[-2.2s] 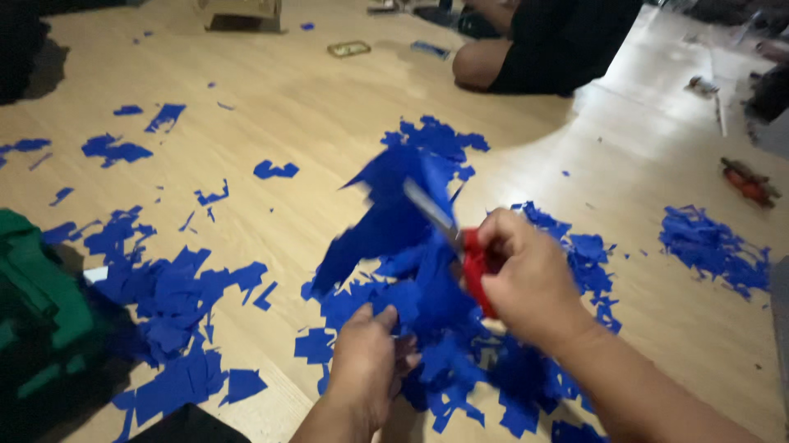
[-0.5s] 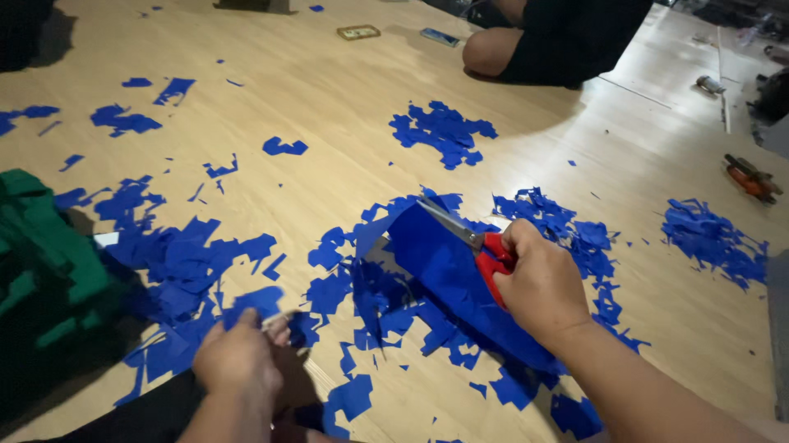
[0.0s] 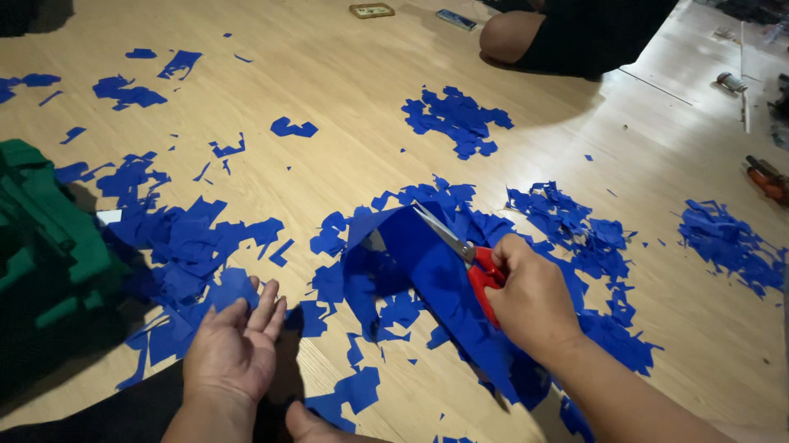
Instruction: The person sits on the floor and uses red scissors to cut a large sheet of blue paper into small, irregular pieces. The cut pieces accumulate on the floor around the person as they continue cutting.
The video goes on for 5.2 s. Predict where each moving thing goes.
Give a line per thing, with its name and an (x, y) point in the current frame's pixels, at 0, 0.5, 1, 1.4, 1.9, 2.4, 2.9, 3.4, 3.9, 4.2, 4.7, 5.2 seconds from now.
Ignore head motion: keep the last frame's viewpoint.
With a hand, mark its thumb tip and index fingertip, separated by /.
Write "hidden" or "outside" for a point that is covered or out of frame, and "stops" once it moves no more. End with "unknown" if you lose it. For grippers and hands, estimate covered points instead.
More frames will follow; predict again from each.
red-handled scissors: (472, 257) (412, 294) (455, 291) (476, 288) (451, 306) (534, 263) (528, 289) (540, 273) (477, 250) (456, 254) (466, 247) (443, 262)
large blue sheet: (438, 281) (371, 263) (381, 276) (398, 275) (404, 235) (461, 246) (440, 269) (423, 267) (411, 250) (401, 251) (423, 252) (431, 246)
small blue cutout piece: (232, 290) (306, 269) (329, 276) (346, 257) (345, 232) (347, 272) (360, 271) (370, 270) (368, 252) (386, 255) hidden hidden
left hand: (244, 305)/(238, 284) (312, 285)/(329, 270) (342, 287)/(339, 278) (362, 279)/(373, 272) (352, 248)/(345, 255) (345, 270)/(340, 296) (413, 306)/(398, 317) (372, 263)/(354, 257) (378, 247)/(324, 257) (388, 248)/(376, 240) (435, 282)/(424, 286) (433, 275)/(438, 283)
right hand: (481, 276)/(501, 275) (434, 316)/(441, 296) (431, 306)/(457, 313) (493, 275)/(441, 301) (453, 283)/(399, 316) (482, 270)/(491, 256) (478, 289)/(492, 286) (496, 275)/(516, 287) (453, 275)/(485, 267) (438, 284)/(465, 279) (430, 281)/(456, 275) (450, 285)/(469, 280)

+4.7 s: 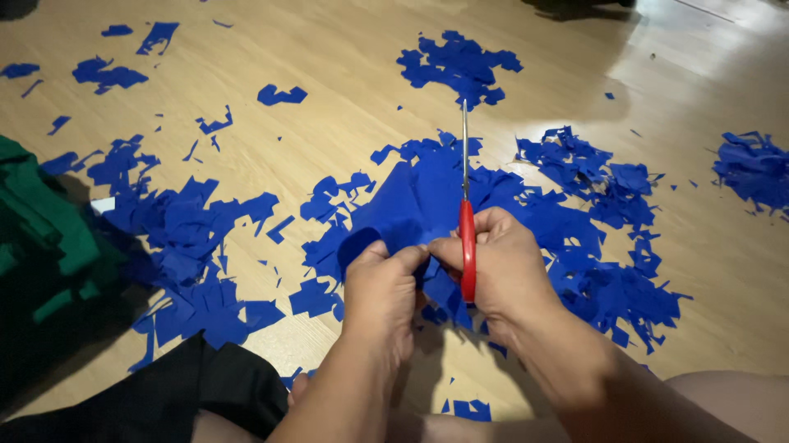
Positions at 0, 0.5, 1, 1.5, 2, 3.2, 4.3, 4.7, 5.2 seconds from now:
red-handled scissors: (466, 206) (440, 224) (428, 249) (434, 270) (431, 291) (462, 340) (483, 190) (477, 173) (443, 189)
large blue sheet: (419, 215) (428, 208) (434, 207) (439, 215) (437, 223) (408, 256) (456, 266) (447, 279) (455, 300)
small blue cutout piece: hidden hidden hidden hidden hidden hidden (410, 230) (392, 215) (386, 217)
left hand: (433, 246)/(422, 251) (433, 238)/(438, 247) (430, 258)/(448, 249) (419, 240)/(436, 255) (423, 262)/(439, 280) (344, 255)/(336, 266) (435, 245)/(430, 245) (384, 211)/(379, 209) (404, 211)/(400, 211)
right hand: (429, 246)/(457, 237) (450, 248)/(470, 241) (451, 279)/(460, 261) (447, 289)/(461, 268) (458, 310)/(454, 281) (487, 353)/(505, 340) (458, 237)/(478, 219) (440, 222)/(465, 200) (426, 234)/(441, 217)

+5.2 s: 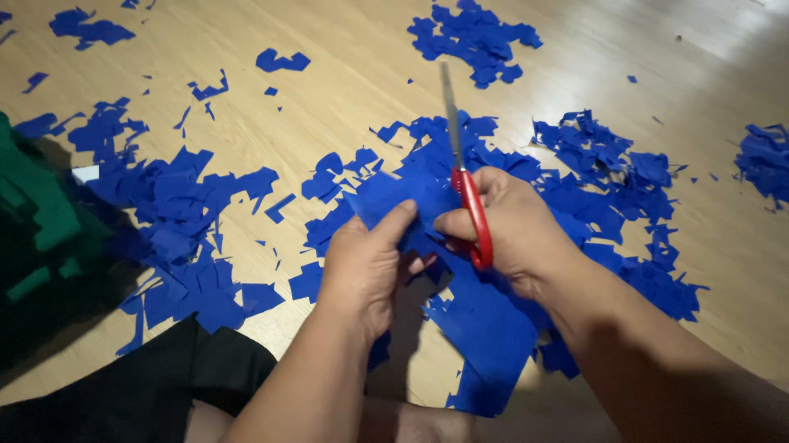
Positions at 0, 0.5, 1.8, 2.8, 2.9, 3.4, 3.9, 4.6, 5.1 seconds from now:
red-handled scissors: (460, 175) (463, 154) (459, 162) (486, 160) (484, 152) (482, 157) (465, 167) (521, 153) (500, 162)
large blue sheet: (469, 295) (453, 286) (482, 289) (477, 303) (484, 298) (488, 301) (486, 299) (452, 284) (441, 293)
small blue cutout piece: (397, 203) (397, 193) (415, 205) (421, 211) (426, 214) (427, 208) (430, 211) (454, 212) (430, 211)
left hand: (418, 197)/(412, 198) (397, 195)/(379, 198) (409, 190)/(426, 197) (418, 198)/(420, 191) (437, 205)/(441, 192) (451, 217)/(454, 199) (443, 234)/(413, 180) (435, 230)/(439, 235) (428, 210)/(418, 209)
right hand: (439, 224)/(456, 205) (420, 197)/(450, 189) (442, 203)/(460, 195) (435, 194)/(469, 201) (441, 190)/(473, 187) (435, 201)/(464, 198) (439, 207)/(469, 184) (472, 202)/(495, 193) (441, 206)/(469, 202)

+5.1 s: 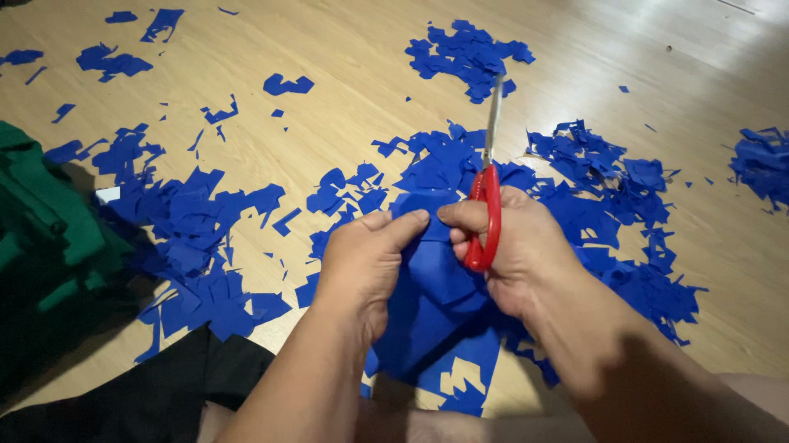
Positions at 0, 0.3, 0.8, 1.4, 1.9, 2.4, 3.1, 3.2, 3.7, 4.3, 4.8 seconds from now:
red-handled scissors: (488, 170) (498, 163) (491, 162) (511, 171) (503, 264) (505, 260) (494, 175) (472, 182) (449, 196) (416, 297) (370, 329)
large blue sheet: (438, 295) (439, 296) (444, 296) (438, 291) (440, 287) (437, 285) (447, 283) (443, 281) (446, 302) (413, 245) (437, 273)
small blue cutout piece: (425, 218) (418, 215) (435, 216) (417, 208) (411, 203) (406, 199) (405, 212) (407, 209) (420, 224) (296, 218) (306, 232)
left hand: (423, 217)/(414, 217) (400, 218)/(394, 221) (439, 219)/(431, 217) (411, 201)/(378, 209) (404, 198)/(404, 206) (396, 195)/(398, 198) (396, 205)/(395, 224) (401, 201)/(402, 204) (420, 226)/(416, 213) (290, 224)/(287, 229) (292, 226)/(292, 237)
right hand: (434, 212)/(461, 208) (450, 211)/(478, 206) (447, 208)/(476, 201) (474, 193)/(499, 197) (481, 287)/(521, 293) (480, 281)/(526, 289) (465, 214)/(512, 193) (441, 218)/(475, 199) (434, 241)/(459, 215) (388, 319)/(423, 328) (340, 338)/(371, 362)

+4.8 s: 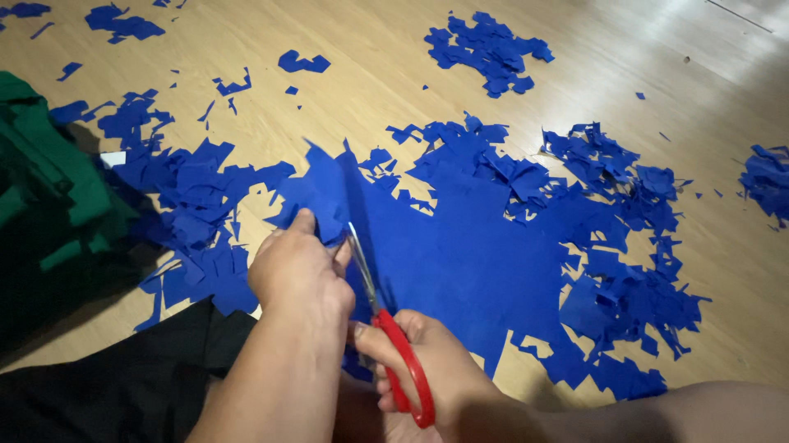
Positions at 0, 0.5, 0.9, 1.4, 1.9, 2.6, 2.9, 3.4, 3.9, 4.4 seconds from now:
red-handled scissors: (380, 315) (376, 313) (352, 306) (358, 294) (374, 285) (394, 272) (400, 265) (417, 260) (419, 263) (407, 244)
large blue sheet: (450, 265) (445, 264) (447, 267) (453, 264) (458, 265) (473, 264) (476, 262) (479, 262) (473, 253) (474, 247)
small blue cutout piece: (319, 213) (301, 220) (309, 226) (324, 227) (338, 227) (363, 241) (368, 239) (372, 243) (360, 224) (363, 219)
left hand: (306, 205)/(305, 217) (288, 220)/(283, 219) (299, 228)/(296, 241) (307, 226)/(311, 236) (325, 224)/(334, 222) (349, 240)/(346, 242) (355, 237)/(352, 231) (362, 234)/(362, 233) (336, 212)/(329, 228) (367, 218)/(334, 221)
right hand: (349, 322)/(379, 349) (354, 334)/(378, 360) (338, 350)/(338, 358) (324, 342)/(336, 334) (349, 329)/(358, 327) (366, 302)/(370, 308) (367, 281)/(360, 287) (393, 265)/(402, 320) (393, 276)/(419, 309) (381, 251)/(393, 282)

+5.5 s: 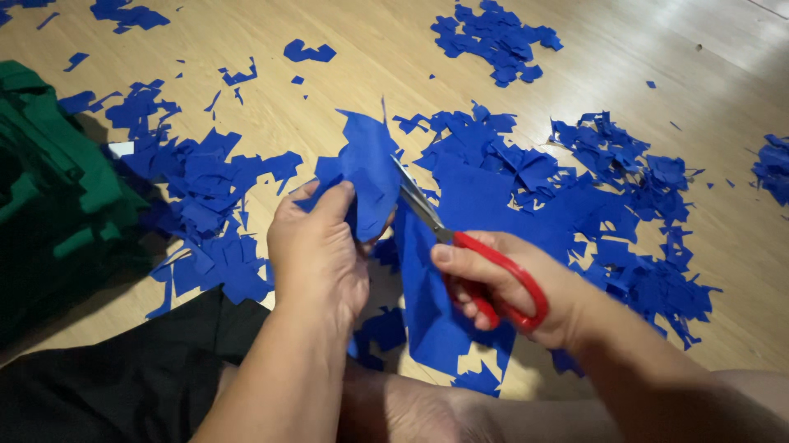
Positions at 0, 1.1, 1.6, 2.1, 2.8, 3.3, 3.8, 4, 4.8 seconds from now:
red-handled scissors: (448, 237) (456, 228) (457, 225) (457, 221) (479, 168) (470, 162) (475, 160) (480, 155) (479, 165)
large blue sheet: (466, 246) (440, 277) (433, 281) (433, 282) (436, 299) stops
small blue cutout piece: (361, 197) (365, 193) (376, 197) (381, 203) (415, 211) (406, 206) (401, 213) (404, 209) (424, 228)
left hand: (346, 178)/(321, 178) (373, 175)/(346, 156) (372, 178)/(347, 160) (383, 184)/(364, 168) (345, 187)/(370, 205) (388, 206)/(381, 200) (370, 202)/(365, 190) (366, 204)/(364, 187) (390, 205)/(389, 187)
right hand: (430, 250)/(465, 301) (439, 255)/(470, 264) (435, 256)/(469, 260) (433, 254)/(468, 260) (429, 208)/(448, 200) (420, 206)/(438, 201) (417, 195)/(440, 195) (425, 197)/(446, 193) (427, 210)/(454, 203)

